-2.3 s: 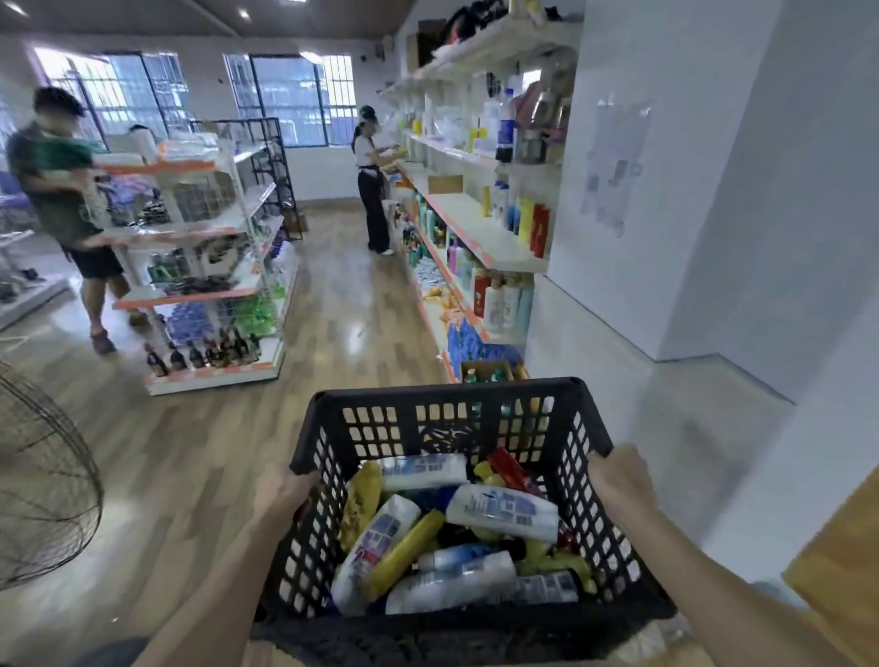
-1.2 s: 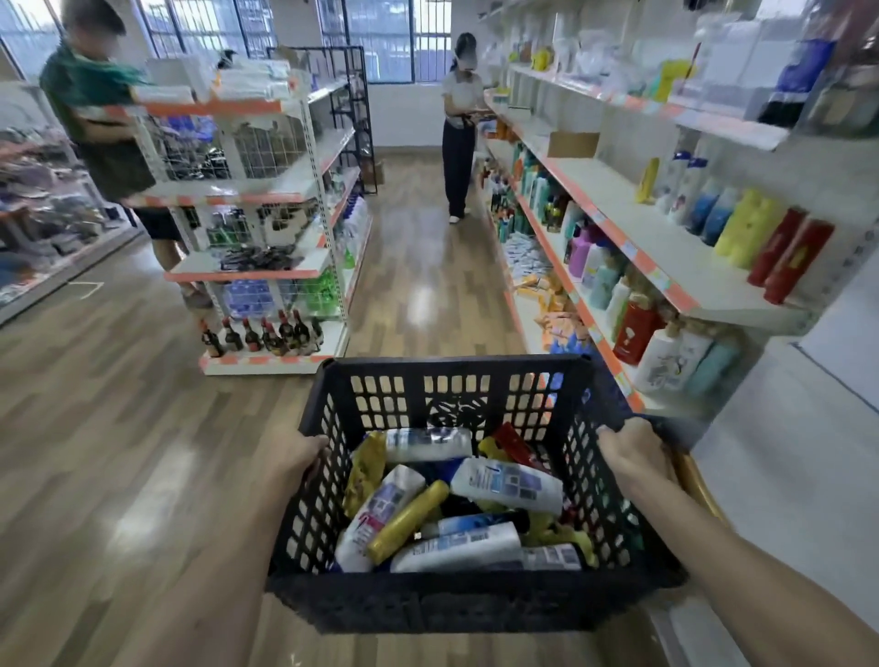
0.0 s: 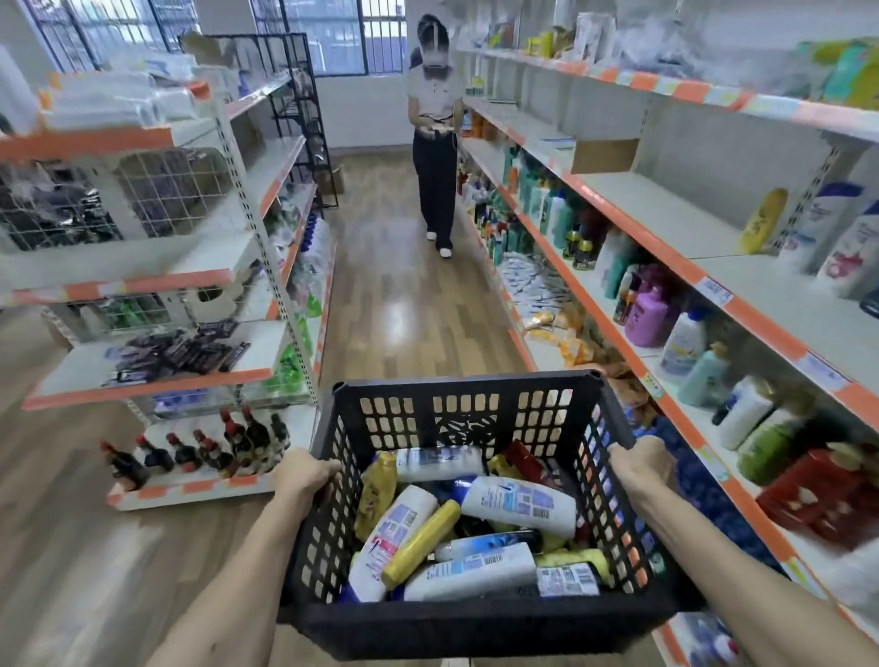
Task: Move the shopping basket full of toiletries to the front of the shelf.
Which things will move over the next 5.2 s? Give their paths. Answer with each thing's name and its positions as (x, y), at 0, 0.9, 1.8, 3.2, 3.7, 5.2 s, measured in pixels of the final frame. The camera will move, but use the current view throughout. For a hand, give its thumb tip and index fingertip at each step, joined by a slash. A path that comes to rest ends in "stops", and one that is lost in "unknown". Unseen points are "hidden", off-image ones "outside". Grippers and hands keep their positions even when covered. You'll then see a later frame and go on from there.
black plastic shopping basket: (475, 512) (430, 322) (525, 338) (587, 468) (611, 495) (581, 574)
white shampoo bottle with blue cap: (467, 575) (409, 344) (491, 336) (538, 467) (579, 489) (558, 570)
white shampoo bottle with blue cap: (515, 505) (454, 321) (539, 354) (595, 498) (641, 518) (600, 595)
yellow shampoo bottle: (504, 469) (463, 308) (562, 353) (625, 498) (667, 516) (617, 592)
left hand: (339, 464)/(334, 474) (382, 275)/(374, 279) (523, 285)/(514, 283) (564, 391)/(554, 388) (588, 412)/(581, 409) (567, 505)/(564, 502)
right hand: (613, 448)/(619, 465) (523, 326)/(521, 329) (589, 388)/(584, 405) (667, 576)/(657, 596) (708, 601)/(695, 620) (640, 666)/outside

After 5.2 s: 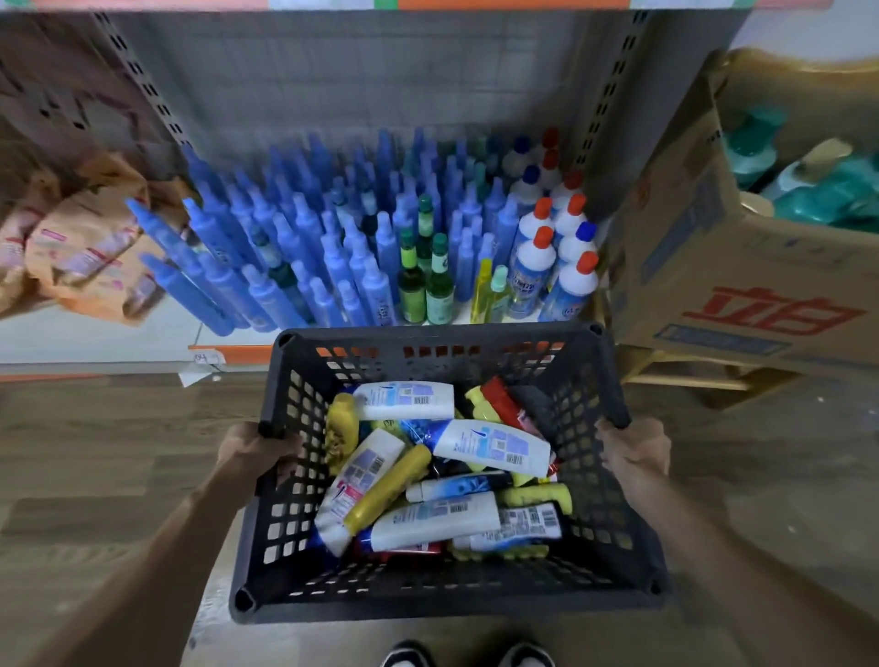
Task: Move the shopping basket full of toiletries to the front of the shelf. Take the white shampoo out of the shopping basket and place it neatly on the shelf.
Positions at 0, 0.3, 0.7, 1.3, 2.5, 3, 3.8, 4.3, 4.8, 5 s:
black plastic shopping basket: (446, 470) (447, 458) (447, 446) stops
white shampoo bottle with blue cap: (431, 521) (433, 506) (433, 494) (433, 494) hidden hidden hidden hidden hidden hidden
white shampoo bottle with blue cap: (488, 446) (485, 438) (485, 425) (485, 425) hidden hidden hidden hidden hidden hidden
left hand: (300, 449)/(293, 457) (308, 431)/(300, 439) (320, 415)/(287, 413) (380, 497)/(365, 462) unknown
right hand: (595, 421)/(599, 439) (589, 413)/(595, 433) (583, 423)/(610, 394) (493, 500)/(490, 467) unknown

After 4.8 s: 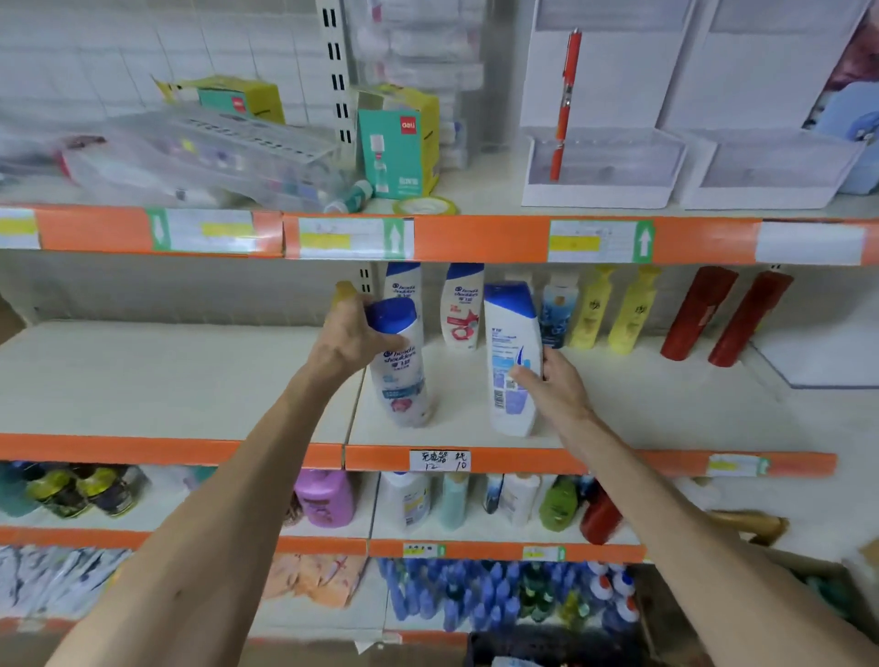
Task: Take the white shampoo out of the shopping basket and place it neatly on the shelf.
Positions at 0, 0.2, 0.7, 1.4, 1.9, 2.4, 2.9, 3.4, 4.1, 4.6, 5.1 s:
white shampoo bottle with blue cap: (400, 363) (393, 350) (406, 330) (402, 328) (404, 325) (404, 326) (404, 325) (402, 324) (402, 324) (403, 325) (396, 328)
white shampoo bottle with blue cap: (512, 358) (499, 341) (478, 334) (468, 330) (471, 326) (464, 334) (466, 330) (466, 325) (466, 325) (465, 324) (454, 328)
left hand: (407, 346)/(380, 314) (401, 335)/(376, 301) (416, 313)/(399, 284) (413, 365)/(405, 342) (413, 362)/(404, 340) (412, 362)/(404, 340) (412, 361)/(405, 340) (412, 362)/(406, 340) (410, 360)/(404, 339) (409, 364)/(392, 335) (454, 420)/(436, 413)
right hand: (513, 368)/(520, 354) (498, 352)/(504, 339) (478, 350)/(483, 335) (457, 370)/(464, 348) (451, 365)/(472, 351) (457, 374)/(449, 331) (440, 367)/(461, 343) (448, 366)/(459, 339) (448, 366)/(461, 341) (452, 366)/(475, 348) (569, 426)/(561, 420)

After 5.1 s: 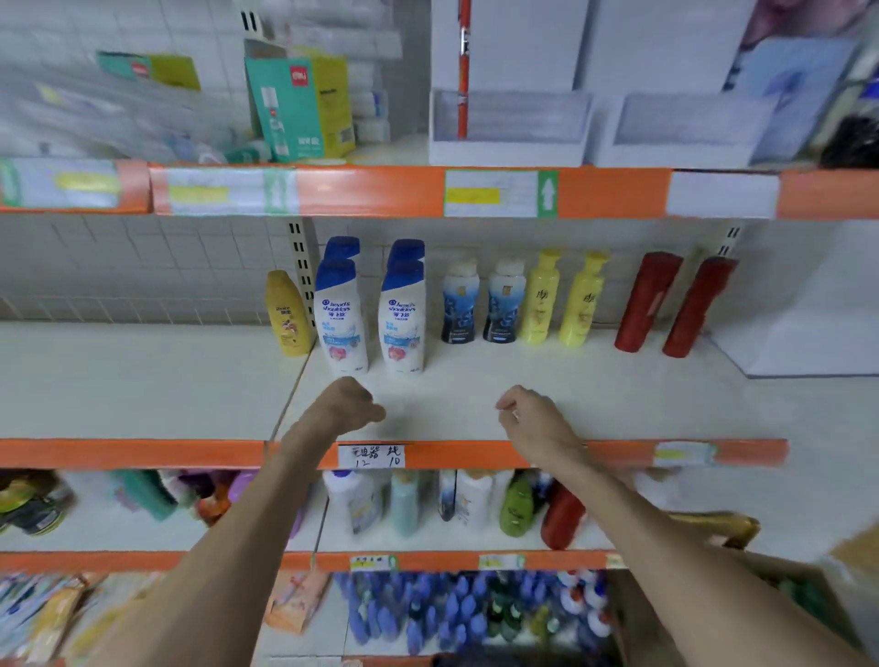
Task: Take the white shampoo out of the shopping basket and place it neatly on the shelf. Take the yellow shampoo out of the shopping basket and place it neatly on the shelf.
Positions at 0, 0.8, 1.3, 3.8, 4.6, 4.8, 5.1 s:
yellow shampoo bottle: hidden outside outside outside outside outside (668, 632)
yellow shampoo bottle: hidden outside outside outside outside outside (713, 640)
left hand: (381, 409)/(366, 404) (614, 547)/(578, 449) outside/(563, 608) outside outside outside outside
right hand: (505, 414)/(499, 409) (678, 495)/(669, 443) (622, 640)/(627, 587) outside outside outside (714, 646)/(710, 591)

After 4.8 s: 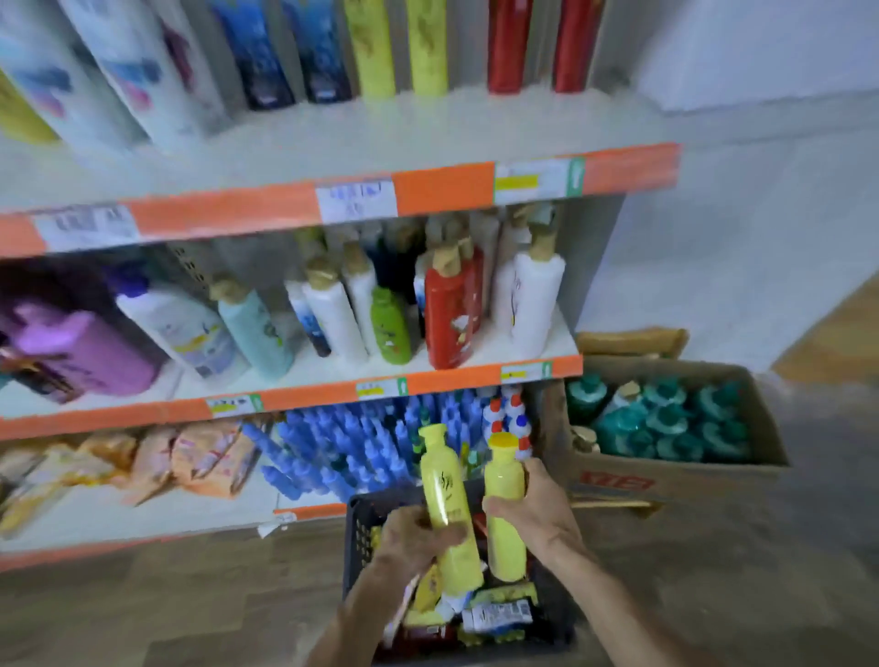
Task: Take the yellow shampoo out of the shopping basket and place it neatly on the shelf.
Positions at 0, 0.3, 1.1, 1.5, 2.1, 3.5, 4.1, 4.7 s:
yellow shampoo bottle: (449, 512) (448, 366) outside (328, 26) (362, 33) stops
yellow shampoo bottle: (504, 509) (526, 375) outside outside outside (428, 20) (430, 25) (430, 27)
left hand: (466, 534)/(455, 533) (484, 415)/(466, 397) (335, 47)/(295, 8) (352, 70)/(329, 47) (379, 70)/(364, 51) (375, 74)/(368, 51) (376, 76)/(368, 53) (369, 98)/(335, 83)
right hand: (483, 502)/(508, 468) (471, 360)/(519, 322) outside outside (390, 7)/outside (414, 84)/(427, 46) (413, 85)/(427, 55) (448, 89)/(475, 72)

